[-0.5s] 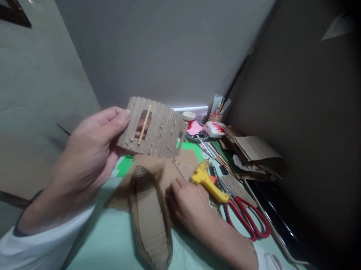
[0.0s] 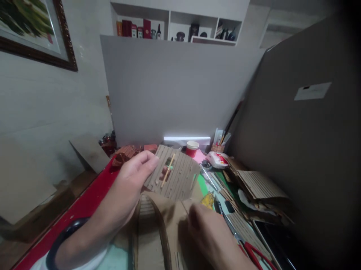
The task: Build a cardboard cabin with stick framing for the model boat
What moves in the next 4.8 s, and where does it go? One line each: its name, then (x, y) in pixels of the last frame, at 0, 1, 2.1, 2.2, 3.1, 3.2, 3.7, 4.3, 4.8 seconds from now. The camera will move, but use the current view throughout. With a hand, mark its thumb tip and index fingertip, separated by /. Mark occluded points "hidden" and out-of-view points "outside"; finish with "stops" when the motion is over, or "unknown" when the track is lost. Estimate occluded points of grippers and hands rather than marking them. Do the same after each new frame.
corrugated cardboard cabin panel with window cutouts: (174, 174) (186, 185) (183, 187) (184, 187) (187, 188) (186, 187) (191, 186) stops
short wooden crossbar stick: (184, 208) (185, 188) (189, 180) (193, 176) (203, 184) (199, 185) (187, 193) (184, 189) (185, 189)
left hand: (162, 156)/(160, 170) (175, 167)/(172, 184) (175, 167)/(171, 184) (174, 168)/(172, 184) (172, 168)/(169, 181) (172, 166)/(168, 180) (174, 170)/(172, 184) (181, 174)/(174, 185) (183, 175)/(172, 180)
right hand: (197, 217)/(194, 222) (199, 195)/(194, 195) (206, 195)/(198, 182) (209, 193)/(198, 171) (213, 186)/(214, 188) (212, 190)/(213, 193) (203, 198)/(202, 198) (196, 195)/(199, 200) (197, 196)/(199, 199)

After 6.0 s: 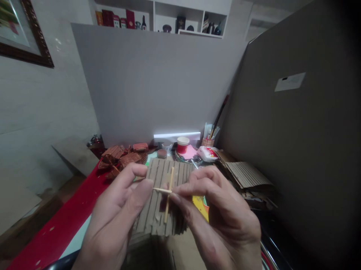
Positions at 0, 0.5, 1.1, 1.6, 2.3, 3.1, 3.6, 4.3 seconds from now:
corrugated cardboard cabin panel with window cutouts: (166, 195) (172, 191) (174, 191) (170, 188) (179, 201) (181, 209) stops
short wooden crossbar stick: (162, 191) (164, 191) (161, 192) (150, 187) (162, 199) (174, 210) (169, 204) (171, 206)
left hand: (164, 177)/(153, 176) (168, 179)/(155, 175) (163, 180)/(148, 172) (152, 172)/(140, 166) (164, 183)/(153, 179) (178, 198)/(168, 191) (177, 197)/(167, 185) (176, 193)/(167, 185)
right hand: (177, 192)/(177, 200) (187, 190)/(179, 188) (217, 163)/(219, 151) (198, 167)/(199, 147) (195, 193)/(207, 148) (186, 213)/(177, 170) (185, 211)/(177, 172) (182, 205)/(178, 174)

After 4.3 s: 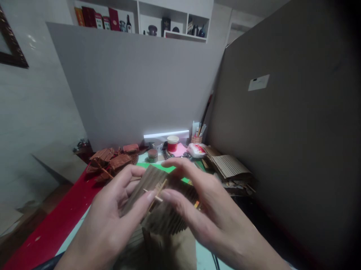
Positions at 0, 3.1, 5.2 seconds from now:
corrugated cardboard cabin panel with window cutouts: (162, 198) hidden (176, 150)
short wooden crossbar stick: (154, 196) hidden (182, 126)
right hand: (163, 193)/(160, 168) (213, 157)/(212, 146) (185, 153)/(179, 148)

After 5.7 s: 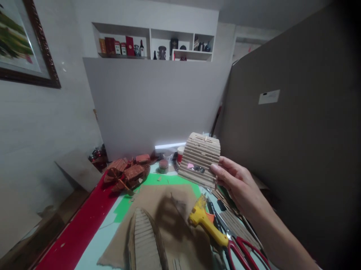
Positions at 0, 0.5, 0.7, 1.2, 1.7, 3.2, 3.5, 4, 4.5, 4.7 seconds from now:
corrugated cardboard cabin panel with window cutouts: (200, 160) (196, 161) (190, 166) (178, 179) (174, 180) (145, 169) (136, 162) stops
short wooden crossbar stick: (205, 139) (202, 135) (196, 138) (178, 152) (174, 156) (148, 149) (138, 142) stops
right hand: (210, 164)/(206, 163) (208, 166)/(199, 162) (203, 169)/(193, 163) (192, 184)/(187, 188) (185, 184)/(180, 186) (160, 164)/(157, 169) (172, 156)/(174, 155) (169, 160)/(169, 157) unknown

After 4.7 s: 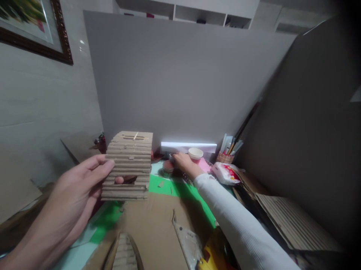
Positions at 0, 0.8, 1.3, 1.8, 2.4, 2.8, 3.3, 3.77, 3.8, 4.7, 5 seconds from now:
corrugated cardboard cabin panel with window cutouts: (127, 166) (129, 166) (130, 168) (134, 187) (133, 238) (135, 238) (142, 219) (167, 228) (166, 229) (129, 180) (112, 167)
short wooden crossbar stick: (135, 136) (137, 135) (139, 135) (144, 137) (148, 147) (151, 155) (155, 167) (185, 191) (182, 191) (145, 148) (125, 139)
long thin wooden stick: hidden hidden hidden (220, 208) (159, 258) (169, 260) outside outside outside hidden hidden
left hand: (120, 164)/(120, 155) (121, 164)/(120, 155) (123, 162)/(122, 160) (113, 171)/(111, 148) (110, 208)/(127, 211) (138, 249)/(141, 263) (135, 254)/outside outside outside (104, 236)/(121, 247) (94, 214)/(116, 226)
right hand: (172, 165)/(173, 160) (171, 162)/(172, 158) (174, 145)/(176, 143) (235, 210)/(236, 201) (184, 267)/outside (193, 269)/outside outside outside outside outside (138, 242)/(115, 244)

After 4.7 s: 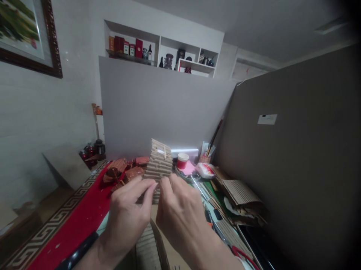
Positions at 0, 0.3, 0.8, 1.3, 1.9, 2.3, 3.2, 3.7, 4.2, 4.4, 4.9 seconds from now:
corrugated cardboard cabin panel with window cutouts: (159, 165) (151, 160) (153, 183) (162, 205) (183, 214) (187, 208) (193, 211) (190, 209) (192, 211) (195, 213) (193, 210)
short wooden crossbar stick: (165, 151) (156, 148) (165, 156) hidden hidden hidden hidden hidden hidden hidden hidden
long thin wooden stick: hidden hidden (159, 189) (174, 196) (190, 211) (194, 216) (193, 219) (194, 215) (191, 217) (192, 213) (192, 213)
small wooden stick offcut: hidden hidden hidden hidden hidden (232, 235) (235, 239) (224, 224) (226, 226) (226, 226) (225, 231)
left hand: (153, 185)/(160, 189) (149, 178)/(156, 183) (149, 181)/(151, 191) (166, 189)/(168, 200) (184, 205)/(187, 217) (180, 194)/(185, 189) (191, 206)/(183, 183) (190, 205)/(178, 180) (188, 202)/(176, 181) (187, 200)/(175, 186) (185, 205)/(177, 202)
right hand: (171, 192)/(159, 198) (165, 188)/(155, 191) (179, 194)/(178, 211) (202, 199)/(209, 210) (201, 221)/(200, 232) (208, 218)/(208, 230) (202, 223)/(200, 223) (206, 211)/(203, 224) (204, 213)/(207, 229) (207, 210)/(210, 228) (205, 210)/(201, 224)

